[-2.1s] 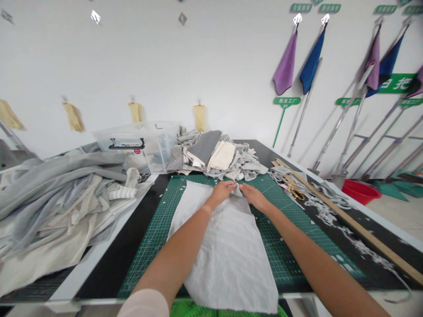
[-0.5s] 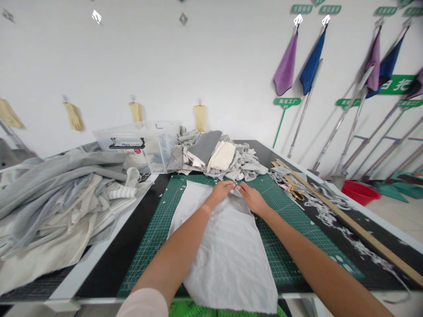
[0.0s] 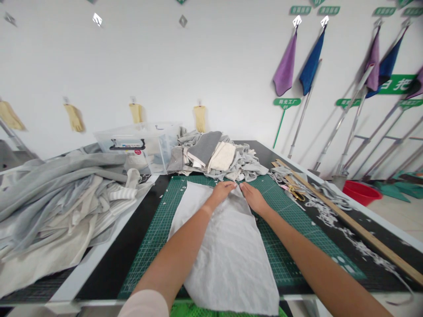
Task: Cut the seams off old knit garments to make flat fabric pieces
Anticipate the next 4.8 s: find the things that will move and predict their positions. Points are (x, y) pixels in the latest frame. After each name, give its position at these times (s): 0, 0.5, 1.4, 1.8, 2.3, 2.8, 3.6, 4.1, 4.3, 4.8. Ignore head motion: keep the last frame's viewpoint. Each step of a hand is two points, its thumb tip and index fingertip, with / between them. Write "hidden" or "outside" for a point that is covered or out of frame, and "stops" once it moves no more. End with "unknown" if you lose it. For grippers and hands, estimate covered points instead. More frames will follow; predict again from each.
light grey knit fabric piece: (227, 245) (226, 244) (221, 240) (222, 237) (217, 236) (218, 239) stops
small blue seam cutter: (241, 186) (245, 188) (251, 187) (250, 187) (217, 178) (207, 185) stops
left hand: (237, 185)/(238, 187) (236, 185)/(237, 186) (193, 187)/(195, 185) (193, 183)/(193, 182) (193, 180)/(195, 182) (197, 182)/(198, 185) (200, 186)/(201, 188) stops
right hand: (242, 185)/(242, 193) (239, 188)/(240, 192) (248, 187)/(247, 188) (247, 186)/(248, 186) (211, 178)/(213, 180) (204, 184)/(205, 186) (202, 186)/(205, 190) stops

